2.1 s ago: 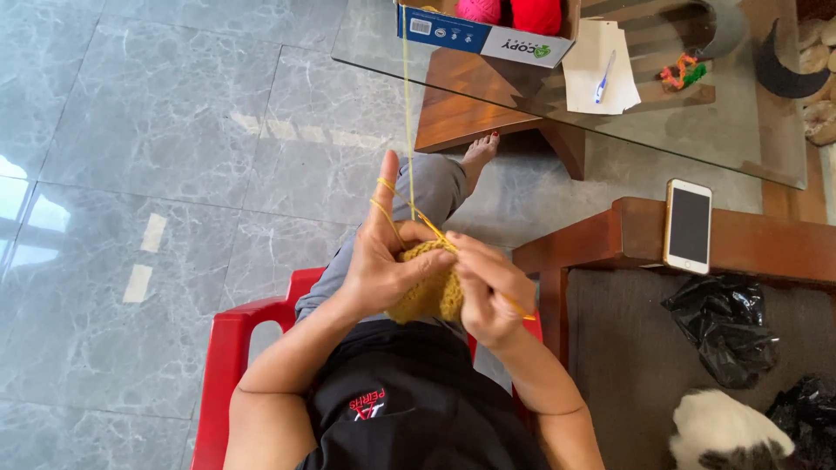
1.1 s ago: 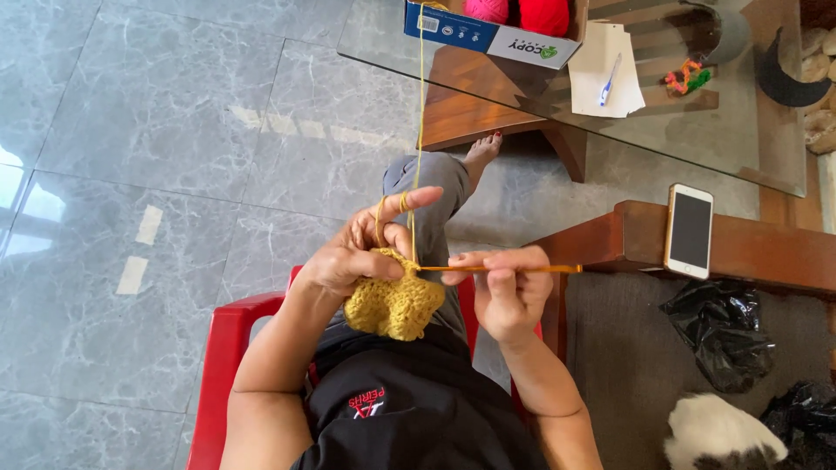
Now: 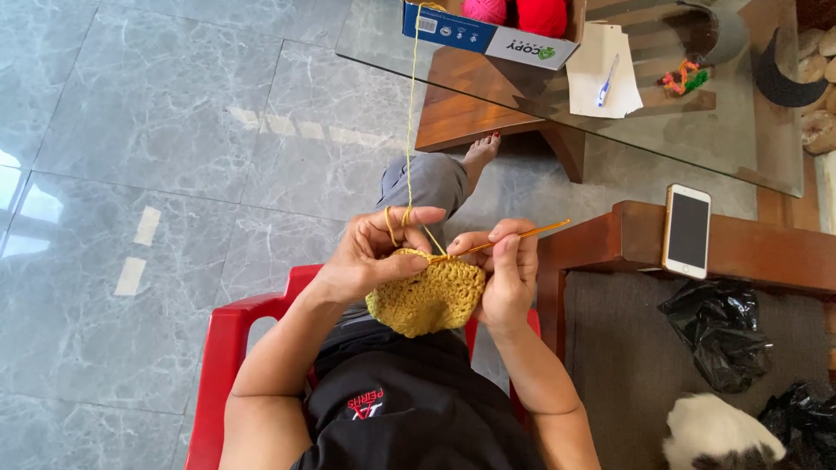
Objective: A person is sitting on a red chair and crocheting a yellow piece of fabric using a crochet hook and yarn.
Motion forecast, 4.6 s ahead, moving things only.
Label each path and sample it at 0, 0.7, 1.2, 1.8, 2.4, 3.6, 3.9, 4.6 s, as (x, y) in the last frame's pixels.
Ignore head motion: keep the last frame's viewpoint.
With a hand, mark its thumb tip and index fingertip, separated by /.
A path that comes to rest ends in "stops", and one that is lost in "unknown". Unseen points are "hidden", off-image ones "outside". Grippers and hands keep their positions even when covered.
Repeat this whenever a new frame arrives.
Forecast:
yellow crocheted fabric piece: (425, 295) (411, 286) (422, 295) (441, 306) (442, 288) (411, 299) (422, 289) (399, 297)
orange-gold crochet hook: (503, 240) (463, 273) (482, 253) (481, 268) (511, 278) (510, 266) (464, 258) (497, 285)
left hand: (428, 267)/(437, 212) (432, 261)/(434, 208) (443, 266)/(445, 230) (440, 222)/(433, 205) (467, 270)/(402, 160) (433, 276)/(410, 163) (448, 257)/(393, 167) (406, 261)/(411, 173)
right hand: (517, 237)/(502, 238) (454, 294)/(445, 269) (485, 247)/(472, 250) (486, 259)/(471, 267) (505, 268)/(503, 262) (518, 268)/(509, 265) (449, 254)/(452, 252) (502, 292)/(488, 284)

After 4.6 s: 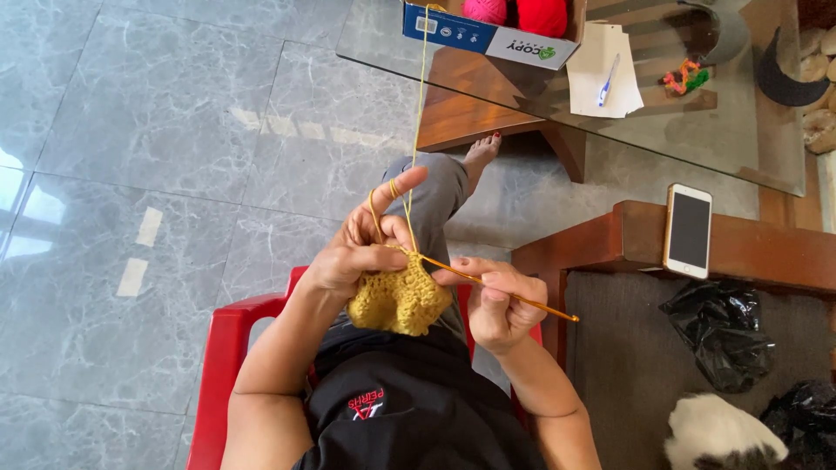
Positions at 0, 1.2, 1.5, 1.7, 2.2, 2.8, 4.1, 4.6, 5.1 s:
yellow crocheted fabric piece: (398, 298) (426, 271) (424, 296) (424, 293) (412, 278) (418, 282) (421, 273) (413, 285) (420, 277)
orange-gold crochet hook: (496, 286) (484, 275) (505, 243) (508, 235) (450, 268) (500, 259) (453, 255) (504, 264) (459, 258)
left hand: (406, 262)/(410, 174) (446, 267)/(431, 177) (436, 266)/(436, 184) (433, 257)/(431, 183) (437, 259)/(418, 180) (434, 259)/(434, 209) (440, 252)/(380, 166) (420, 253)/(408, 180) (446, 258)/(418, 170)
right hand: (501, 293)/(487, 285) (474, 278)/(473, 273) (518, 243)/(505, 241) (518, 234)/(503, 234) (439, 270)/(440, 271) (496, 255)/(489, 254) (445, 258)/(442, 259) (509, 265)/(497, 264) (447, 261)/(447, 257)

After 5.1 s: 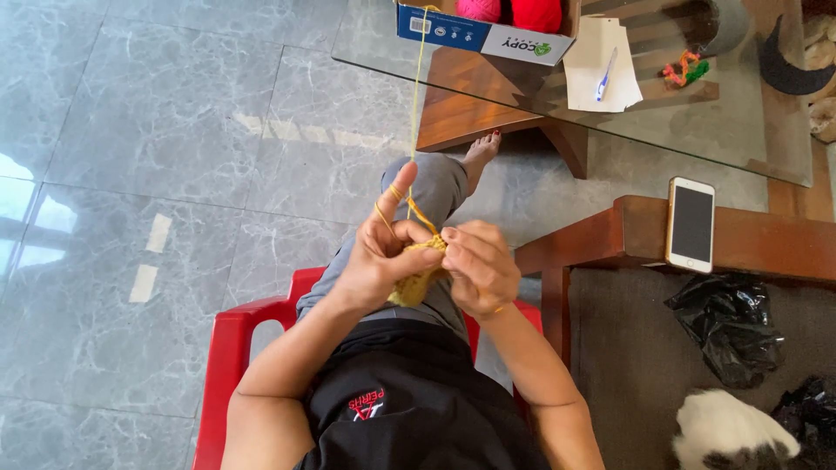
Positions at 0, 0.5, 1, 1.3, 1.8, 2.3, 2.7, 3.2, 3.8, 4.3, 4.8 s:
yellow crocheted fabric piece: (415, 275) (409, 288) (434, 282) (429, 284) (406, 286) (411, 293) (413, 277) (407, 280) (418, 280) (405, 279) (410, 281)
orange-gold crochet hook: (455, 256) (499, 264) (486, 233) (497, 238) (454, 262) (493, 236) (464, 287) (494, 275) (468, 262) (457, 259) (440, 257)
left hand: (441, 256)/(412, 169) (394, 268)/(420, 200) (428, 277)/(429, 208) (430, 273)/(426, 202) (428, 259)/(419, 186) (414, 267)/(424, 214) (417, 253)/(411, 194) (408, 254)/(405, 233) (440, 247)/(391, 166) (425, 260)/(391, 168) (427, 254)/(387, 170)
right hand: (442, 259)/(442, 255) (499, 265)/(492, 264) (491, 230)/(483, 232) (493, 233)/(490, 232) (442, 261)/(441, 260) (482, 235)/(486, 234) (442, 280)/(438, 281) (476, 272)/(484, 267) (455, 256)/(460, 251) (446, 263)/(438, 262) (432, 257)/(429, 252)

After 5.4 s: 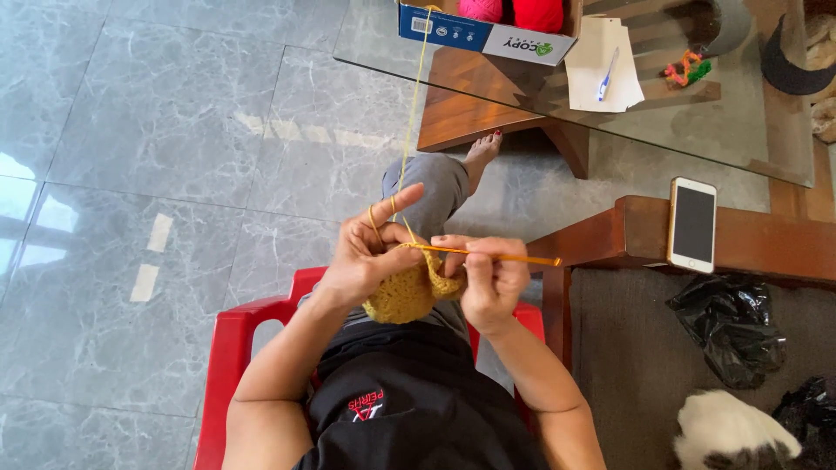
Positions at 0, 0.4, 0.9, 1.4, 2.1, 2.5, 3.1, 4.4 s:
yellow crocheted fabric piece: (408, 285) (414, 284) (408, 284) (410, 282) (402, 287) (420, 280) (423, 291) (418, 283)
orange-gold crochet hook: (483, 255) (464, 249) (461, 258) (449, 256) (496, 248) (478, 232) (479, 228) (488, 246)
left hand: (424, 255)/(417, 188) (436, 253)/(413, 181) (428, 265)/(418, 181) (432, 255)/(414, 181) (401, 257)/(430, 215) (443, 263)/(440, 196) (391, 257)/(387, 149) (440, 258)/(429, 183)
right hand: (477, 251)/(474, 250) (449, 244)/(450, 238) (449, 255)/(444, 254) (438, 253)/(437, 250) (498, 246)/(493, 244) (478, 229)/(471, 230) (479, 224)/(473, 224) (475, 243)/(477, 240)

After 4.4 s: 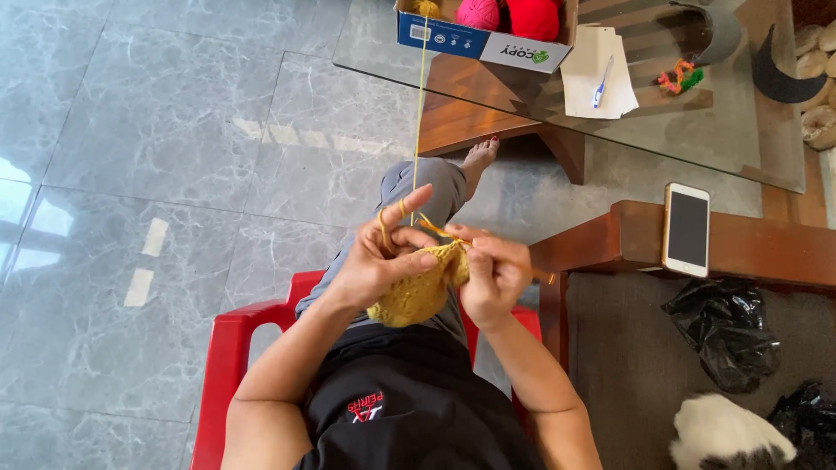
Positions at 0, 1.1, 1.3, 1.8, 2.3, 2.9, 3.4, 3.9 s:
yellow crocheted fabric piece: (417, 287) (400, 276) (402, 276) (414, 277) (416, 279) (404, 281) (403, 276) (424, 292)
orange-gold crochet hook: (486, 251) (453, 260) (479, 256) (484, 230) (471, 240) (440, 255) (483, 243) (471, 238)
left hand: (439, 262)/(428, 188) (408, 244)/(400, 190) (405, 248)/(401, 207) (427, 249)/(426, 231) (367, 267)/(403, 246) (430, 250)/(403, 173) (414, 247)/(412, 203) (411, 248)/(411, 232)
right hand: (474, 248)/(475, 244) (436, 257)/(436, 261) (471, 252)/(472, 249) (478, 227)/(480, 223) (469, 239)/(463, 237) (432, 254)/(431, 251) (484, 244)/(479, 242) (472, 236)/(467, 237)

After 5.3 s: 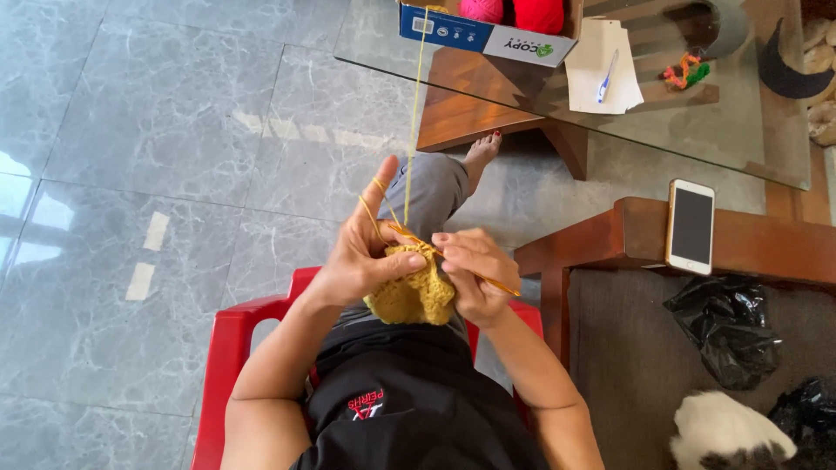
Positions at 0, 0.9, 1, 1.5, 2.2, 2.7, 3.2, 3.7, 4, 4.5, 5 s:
yellow crocheted fabric piece: (413, 287) (417, 276) (415, 277) (407, 278) (412, 282) (410, 274) (406, 274) (418, 279) (421, 287) (427, 275) (408, 273)
orange-gold crochet hook: (455, 260) (466, 255) (469, 254) (460, 253) (486, 238) (435, 261) (492, 263) (487, 232) (470, 249) (482, 259) (490, 254)
left hand: (425, 267)/(389, 166) (434, 246)/(393, 172) (434, 243)/(399, 178) (427, 253)/(410, 181) (414, 259)/(410, 197) (419, 252)/(403, 185) (409, 254)/(404, 214) (408, 238)/(415, 228) (413, 225)/(400, 239) (441, 250)/(417, 180) (412, 251)/(409, 200)
right hand: (441, 266)/(441, 257) (459, 255)/(458, 249) (460, 254)/(459, 248) (450, 248)/(446, 256) (486, 236)/(479, 237) (432, 261)/(419, 260) (488, 266)/(482, 263) (483, 230)/(477, 234) (469, 245)/(460, 249) (471, 249)/(471, 249) (486, 247)/(479, 246)

